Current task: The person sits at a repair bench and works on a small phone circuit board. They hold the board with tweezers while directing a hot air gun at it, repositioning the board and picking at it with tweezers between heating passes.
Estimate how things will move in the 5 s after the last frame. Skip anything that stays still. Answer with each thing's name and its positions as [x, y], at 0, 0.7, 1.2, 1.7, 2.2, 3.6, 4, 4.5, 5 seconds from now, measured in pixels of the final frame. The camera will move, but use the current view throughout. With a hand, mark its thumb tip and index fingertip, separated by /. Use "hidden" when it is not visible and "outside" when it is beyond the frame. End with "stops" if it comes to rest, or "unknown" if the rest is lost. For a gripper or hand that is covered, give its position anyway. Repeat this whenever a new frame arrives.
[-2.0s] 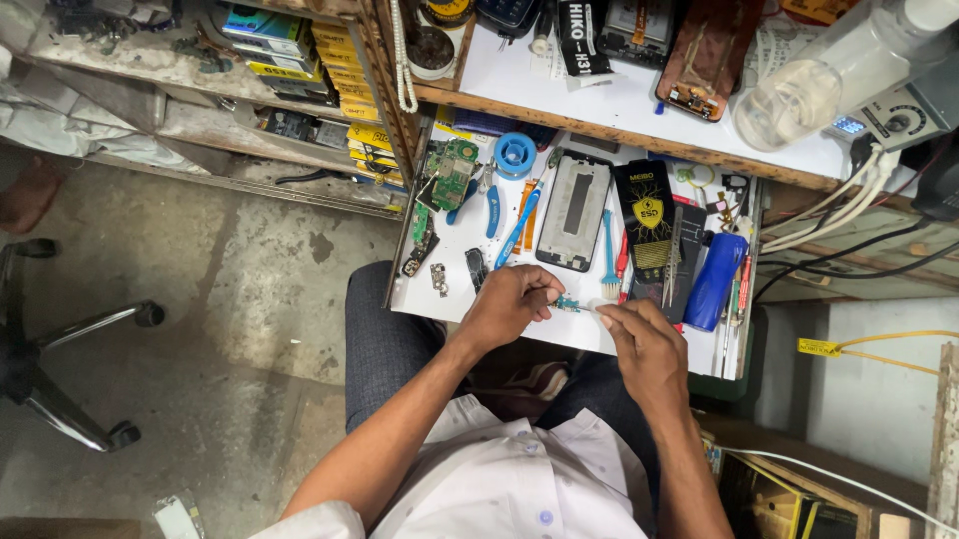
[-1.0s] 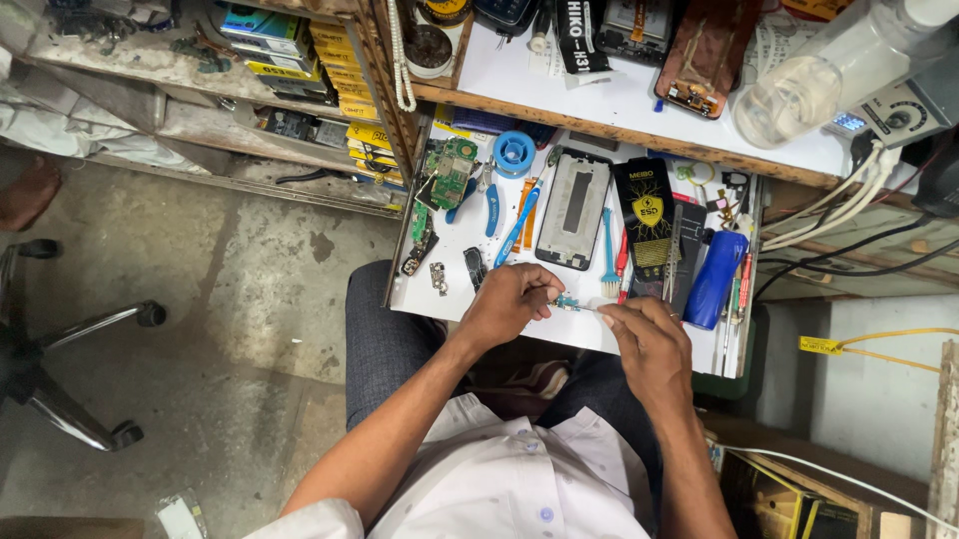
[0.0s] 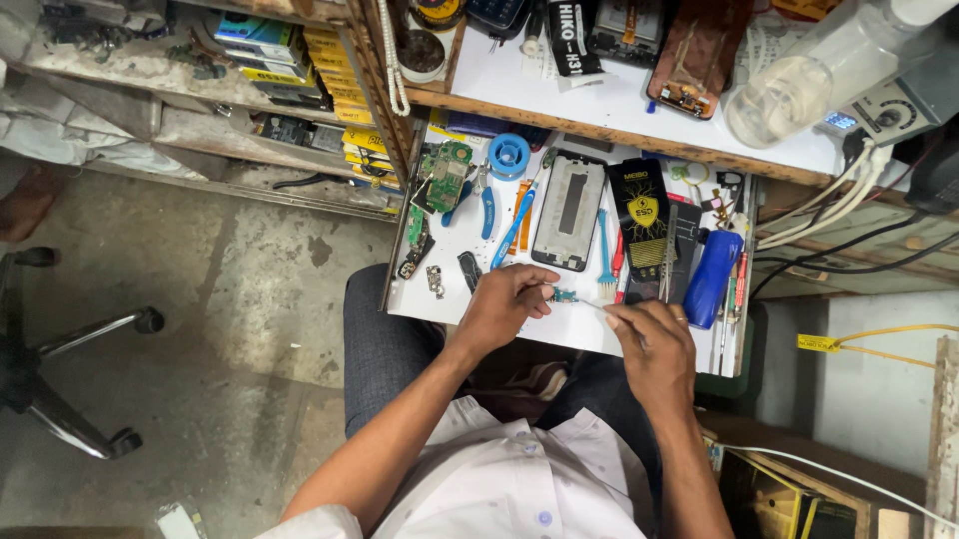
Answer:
right hand: [611, 319]/[611, 307] [597, 312]/[599, 303] [594, 307]/[598, 298] [594, 310]/[599, 299] [594, 318]/[600, 305] [592, 324]/[596, 310] stops

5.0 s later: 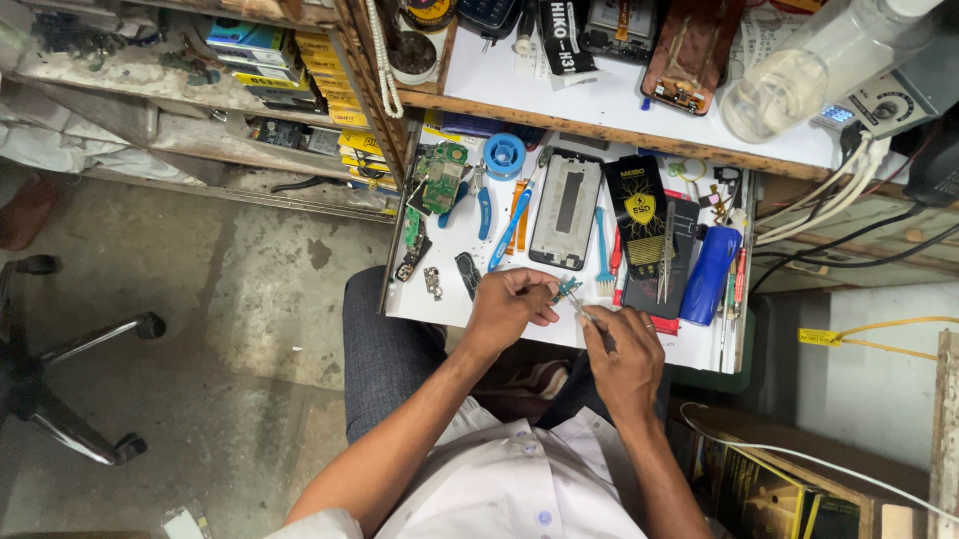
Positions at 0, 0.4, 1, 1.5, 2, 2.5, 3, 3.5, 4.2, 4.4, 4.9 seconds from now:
small teal circuit board: [566, 287] [561, 291] [571, 305] [574, 314] [562, 308] [584, 309] [607, 310] stops
thin metal pick: [581, 307] [598, 316] [596, 298] [525, 164] [458, 73] [453, 73] [446, 72] stops
black and yellow hot air gun: [935, 168] [935, 168] [935, 168] [935, 168] [935, 168] [935, 168] [935, 168] outside outside outside [798, 394]
left hand: [549, 288]/[558, 285] [546, 290]/[552, 288] [555, 299]/[555, 293] [553, 295]/[548, 289] [549, 297]/[546, 288] [541, 297]/[541, 290] [536, 298]/[532, 292] [525, 289]/[523, 283] [526, 290]/[520, 287] [526, 290]/[522, 293] [668, 396]/[671, 342]
right hand: [584, 321]/[590, 307] [604, 331]/[611, 317] [602, 309]/[611, 299] [522, 190]/[530, 162] [460, 100]/[458, 84] [463, 104]/[465, 95] [744, 284]/[734, 297] [877, 151]/outside [929, 134]/outside [944, 194]/outside [645, 440]/[708, 417]

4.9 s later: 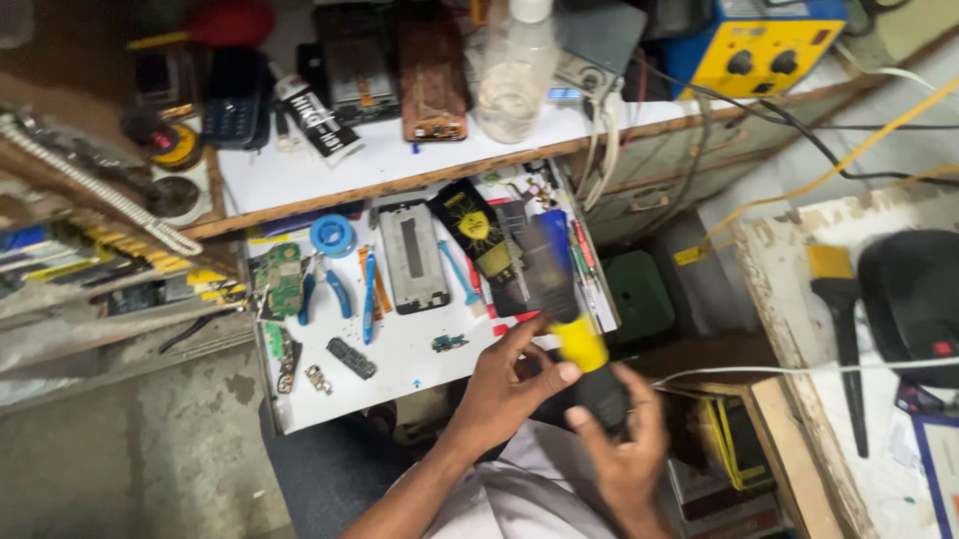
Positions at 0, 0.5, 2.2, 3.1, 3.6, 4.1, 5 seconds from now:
black and yellow hot air gun: [581, 347] [508, 380] [500, 382] [512, 378] [504, 354] [554, 341] [580, 344]
left hand: [568, 369]/[556, 320] [515, 386]/[516, 362] [525, 385]/[526, 357] [513, 385]/[513, 360] [513, 361]/[499, 337] [590, 345]/[581, 325] [365, 331]/[368, 300]
right hand: [577, 412]/[617, 366] [573, 348]/[566, 346] [757, 88]/outside [759, 77]/outside [734, 190]/[731, 224] [557, 403]/[584, 329] [617, 330]/[601, 319]

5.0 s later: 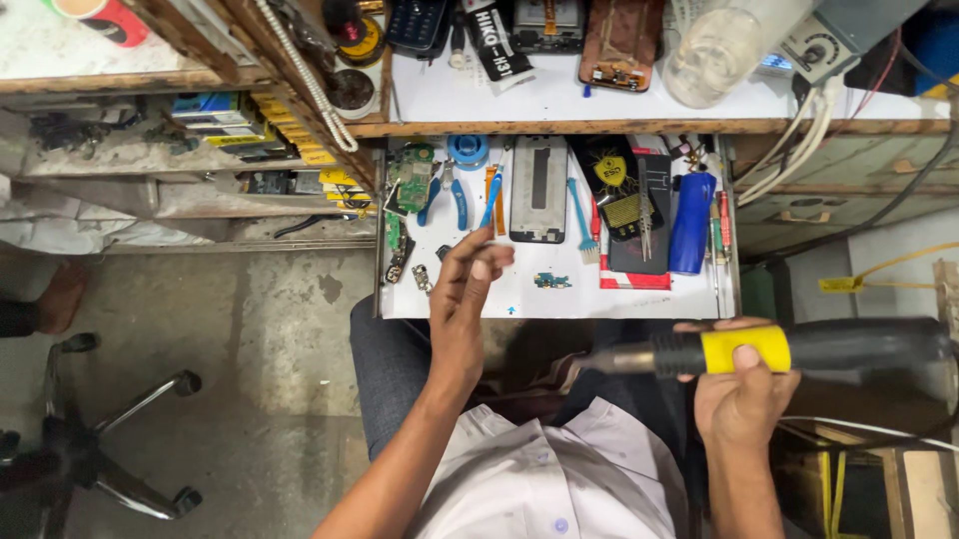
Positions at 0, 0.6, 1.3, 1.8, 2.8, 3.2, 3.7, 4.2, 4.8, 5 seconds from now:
black and yellow hot air gun: [757, 350] [767, 356] [751, 362] [769, 366] [819, 406] [836, 404] [894, 411] [838, 365] [797, 326] [789, 318]
metal tweezers: [644, 217] [644, 217] [644, 217] [644, 217] [644, 217] [639, 227] [632, 198] [500, 269] [505, 247] [507, 238]
left hand: [481, 270]/[487, 241] [484, 273]/[527, 229] [473, 282]/[528, 234] [497, 283]/[560, 252] [599, 229]/[597, 246] [650, 219]/[632, 202] [630, 216]/[626, 181] [506, 271]/[493, 255] [503, 240]/[534, 207] [513, 245]/[554, 213]
right hand: [748, 347]/[727, 330] [755, 362]/[743, 336] [703, 367]/[735, 329] [729, 374]/[751, 343] [772, 397]/[815, 369] [804, 400]/[848, 376] [841, 386]/[920, 392] [819, 376]/[828, 332] [771, 331]/[775, 307] [757, 322]/[767, 297]

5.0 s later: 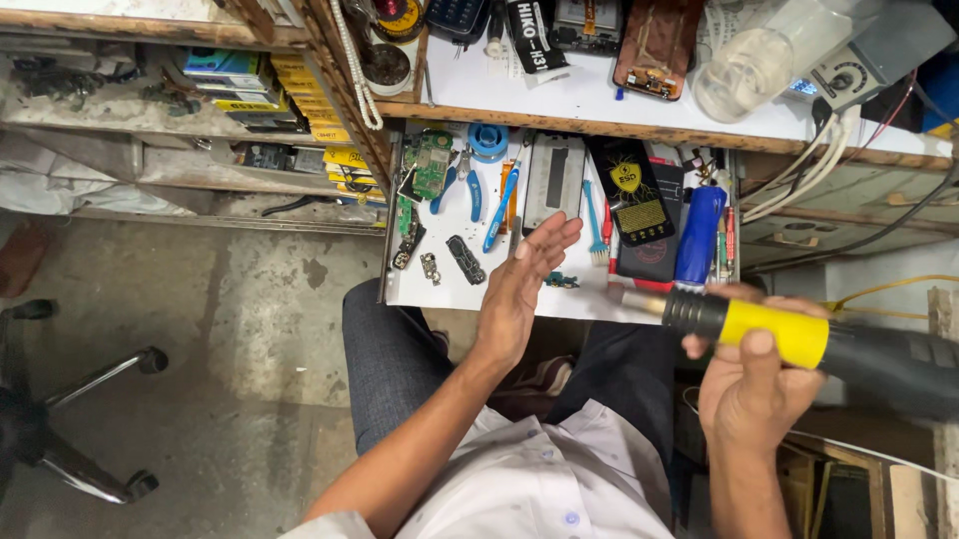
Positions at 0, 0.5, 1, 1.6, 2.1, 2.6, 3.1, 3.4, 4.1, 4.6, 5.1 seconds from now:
black and yellow hot air gun: [785, 335] [760, 324] [771, 320] [785, 332] [782, 318] [751, 292] [725, 282] [718, 282] [709, 285] stops
metal tweezers: [514, 240] [514, 240] [514, 248] [514, 256] [502, 270] [508, 277] [524, 280] [529, 284] [522, 290] stops
left hand: [522, 244]/[561, 217] [506, 247]/[555, 222] [517, 236]/[526, 202] [518, 268]/[504, 237] [513, 267]/[506, 262] [531, 288]/[521, 273] [539, 289]/[534, 278] [543, 293]/[539, 288] [539, 296]/[537, 289] [537, 298]/[535, 292] [536, 296]/[531, 285]
right hand: [756, 338]/[764, 314] [737, 323]/[753, 296] [743, 318]/[761, 291] [742, 318]/[788, 307] [742, 308]/[784, 293] [700, 286]/[740, 276] [670, 283]/[704, 271] [659, 282]/[686, 272] [637, 289]/[673, 269] [635, 290]/[670, 268] [635, 293]/[680, 271]

